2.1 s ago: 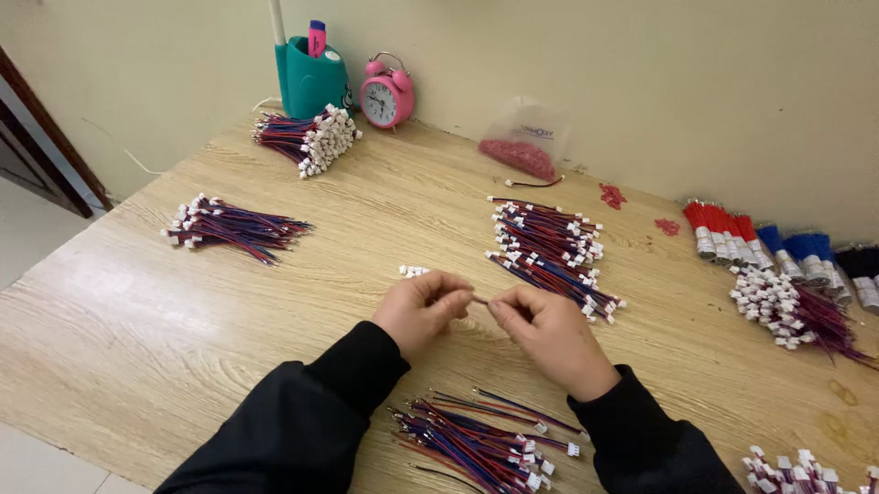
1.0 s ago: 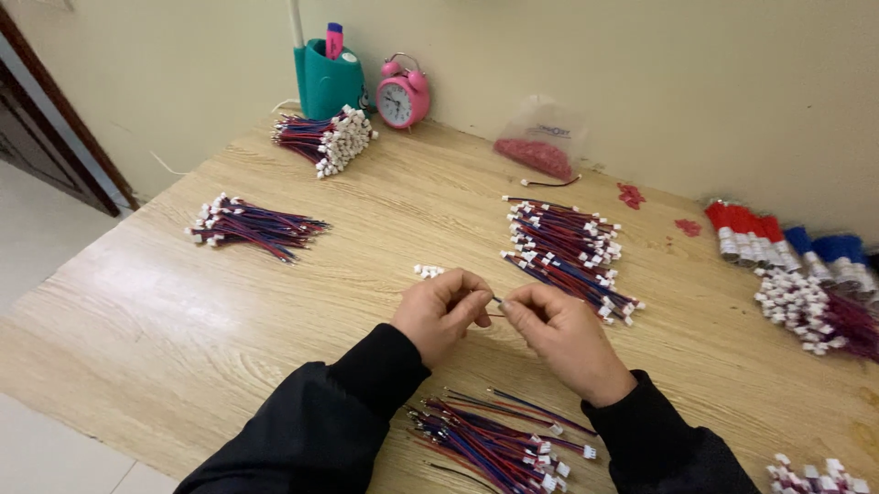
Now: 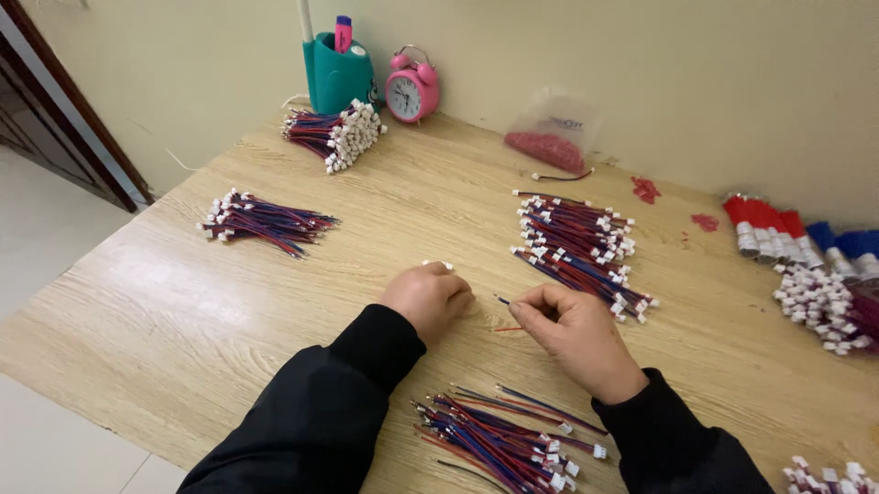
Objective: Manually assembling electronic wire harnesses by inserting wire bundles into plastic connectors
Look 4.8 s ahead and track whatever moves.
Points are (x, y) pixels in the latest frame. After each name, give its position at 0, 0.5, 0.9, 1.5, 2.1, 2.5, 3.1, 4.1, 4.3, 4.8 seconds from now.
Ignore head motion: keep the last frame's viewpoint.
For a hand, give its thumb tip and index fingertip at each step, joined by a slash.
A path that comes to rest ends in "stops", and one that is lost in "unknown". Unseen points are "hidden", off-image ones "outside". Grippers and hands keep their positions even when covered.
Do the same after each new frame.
small white plastic connector: (479, 294) (491, 290) (492, 291) (493, 292) (496, 294) (498, 297) (501, 298) (500, 293) stops
left hand: (471, 297)/(468, 291) (484, 277)/(495, 291) (486, 279)/(497, 291) (489, 277)/(497, 290) (489, 282)/(501, 294) (494, 283)/(499, 299) (496, 285)/(499, 297) (500, 296)/(500, 305) (497, 285)/(498, 297) (488, 280)/(489, 295)

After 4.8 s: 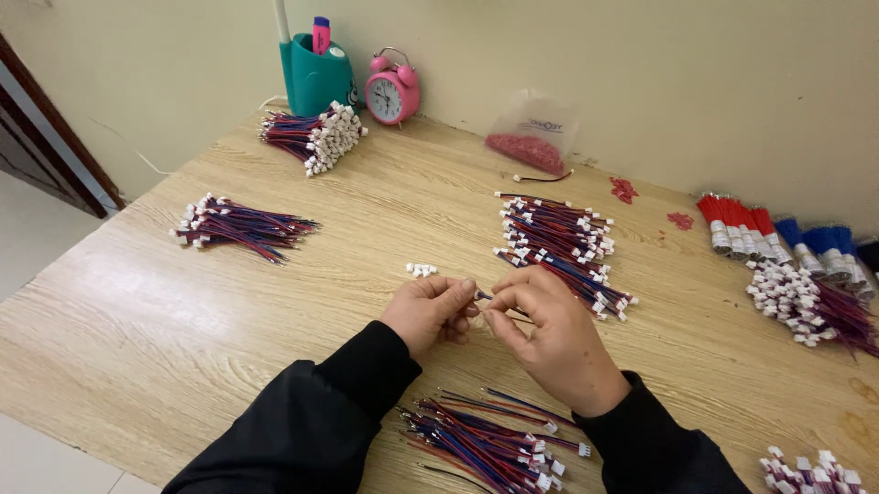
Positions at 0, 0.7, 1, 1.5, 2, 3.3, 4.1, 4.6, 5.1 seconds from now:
red, blue and black wire set: (494, 302) (498, 305) (497, 305) (497, 305) (497, 305) (521, 294) (489, 289) stops
red, blue and black wire set: (536, 408) (536, 408) (536, 408) (536, 408) (536, 408) (536, 408) (499, 325) (522, 308) (485, 314)
left hand: (471, 283)/(473, 299) (474, 286)/(472, 307) (475, 287)/(473, 308) (476, 288)/(475, 308) (475, 288)/(474, 307) (484, 301)/(487, 287) (514, 334)/(514, 292) (474, 301)/(472, 311) (479, 315)/(481, 313)
right hand: (489, 312)/(494, 313) (500, 305)/(504, 312) (500, 305)/(504, 311) (500, 306)/(504, 315) (501, 310)/(505, 316) (587, 437)/(583, 415) (529, 333)/(526, 307) (567, 327)/(567, 291) (487, 311)/(484, 311)

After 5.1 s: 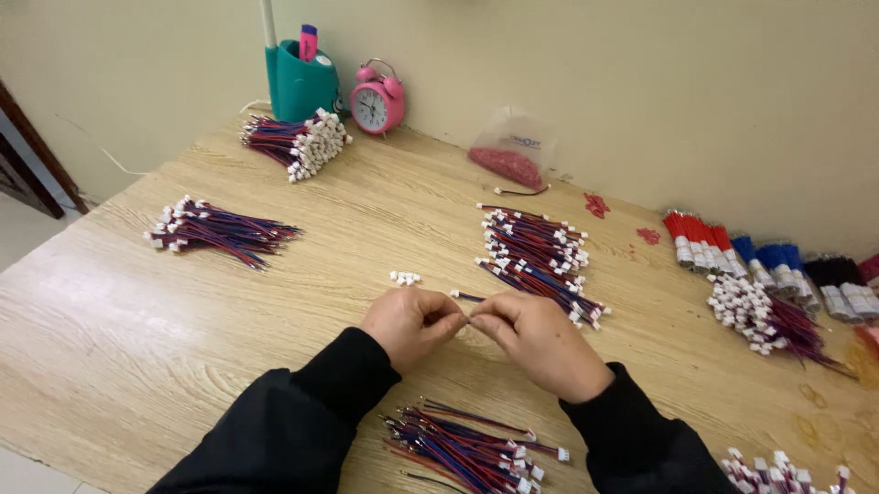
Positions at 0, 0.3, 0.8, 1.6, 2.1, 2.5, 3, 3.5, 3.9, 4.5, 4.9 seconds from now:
left hand: (461, 322)/(464, 319) (458, 299)/(461, 296) (459, 305)/(456, 302) (457, 298)/(461, 302) (387, 252)/(385, 245) (417, 285)/(416, 264) (437, 278)/(434, 273) (441, 288)/(449, 287) (448, 293)/(454, 294) stops

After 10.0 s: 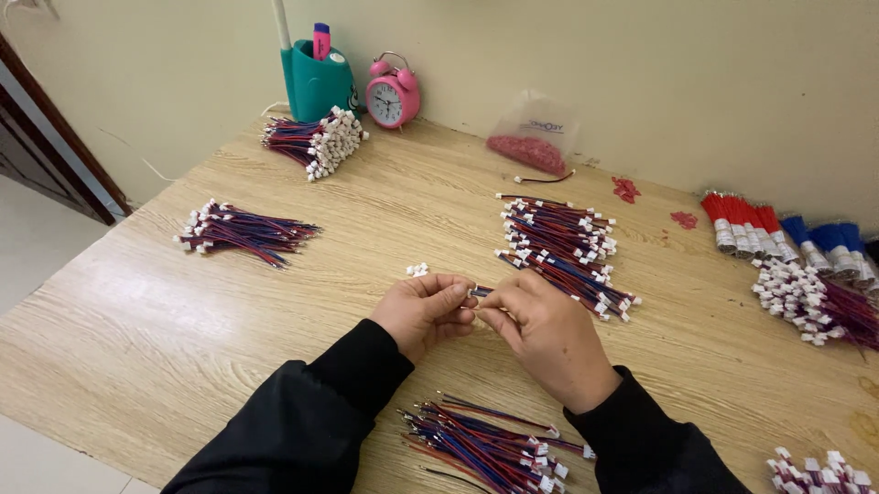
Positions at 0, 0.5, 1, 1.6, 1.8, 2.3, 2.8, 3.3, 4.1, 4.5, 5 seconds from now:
red, blue and black wire set: (485, 299) (485, 302) (485, 302) (486, 301) (486, 301) (486, 302) (486, 300) (514, 297) (487, 292) stops
red, blue and black wire set: (499, 410) (499, 410) (499, 410) (499, 410) (499, 410) (499, 410) (499, 410) (499, 410) (514, 348) (501, 327) (506, 324)
left hand: (466, 287)/(470, 285) (467, 290)/(471, 290) (468, 291)/(472, 291) (467, 290)/(473, 290) (467, 290)/(474, 292) (470, 293)/(475, 292) (473, 291)/(477, 291) (478, 302)/(480, 287) (502, 328)/(506, 300) (506, 330)/(501, 310) (482, 316)/(481, 320)
right hand: (482, 311)/(482, 313) (493, 303)/(497, 310) (494, 302)/(499, 310) (495, 301)/(499, 311) (493, 301)/(499, 311) (490, 302)/(497, 311) (486, 301)/(491, 305) (545, 319)/(540, 303) (547, 361)/(552, 357) (527, 337)/(534, 331) (533, 337)/(536, 332)

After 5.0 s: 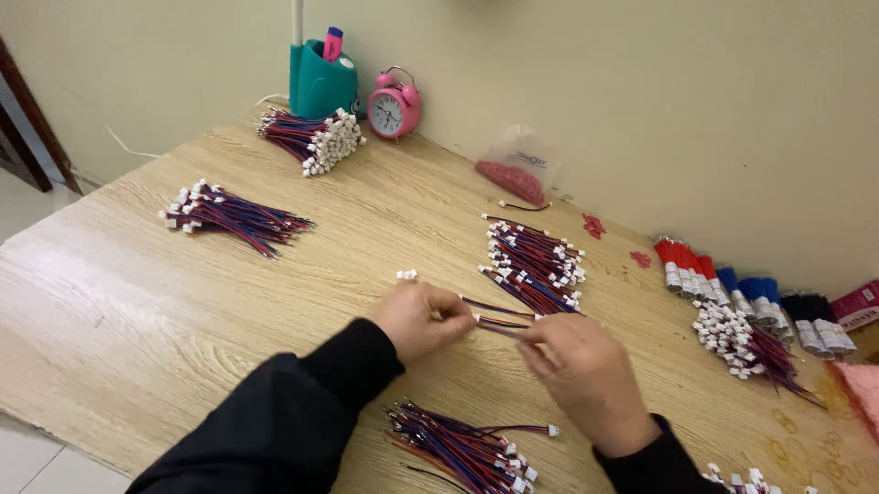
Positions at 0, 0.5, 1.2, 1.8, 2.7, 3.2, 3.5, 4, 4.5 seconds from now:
red, blue and black wire set: (500, 331) (472, 321) (469, 307) (467, 301) (473, 309) (466, 327) (467, 328) (466, 329) (474, 325)
left hand: (470, 323)/(467, 327) (459, 317)/(451, 322) (453, 302)/(451, 303) (453, 291)/(451, 298) (460, 299)/(459, 304) (383, 263)/(383, 259) (408, 284)/(404, 275) (410, 287)/(402, 286) (437, 288)/(438, 288)
right hand: (519, 346)/(523, 341) (478, 323)/(481, 312) (481, 311)/(478, 323) (480, 309)/(476, 318) (475, 314)/(475, 329) (471, 323)/(473, 335) (469, 325)/(474, 338) (470, 324)/(472, 337) (476, 319)/(477, 330)

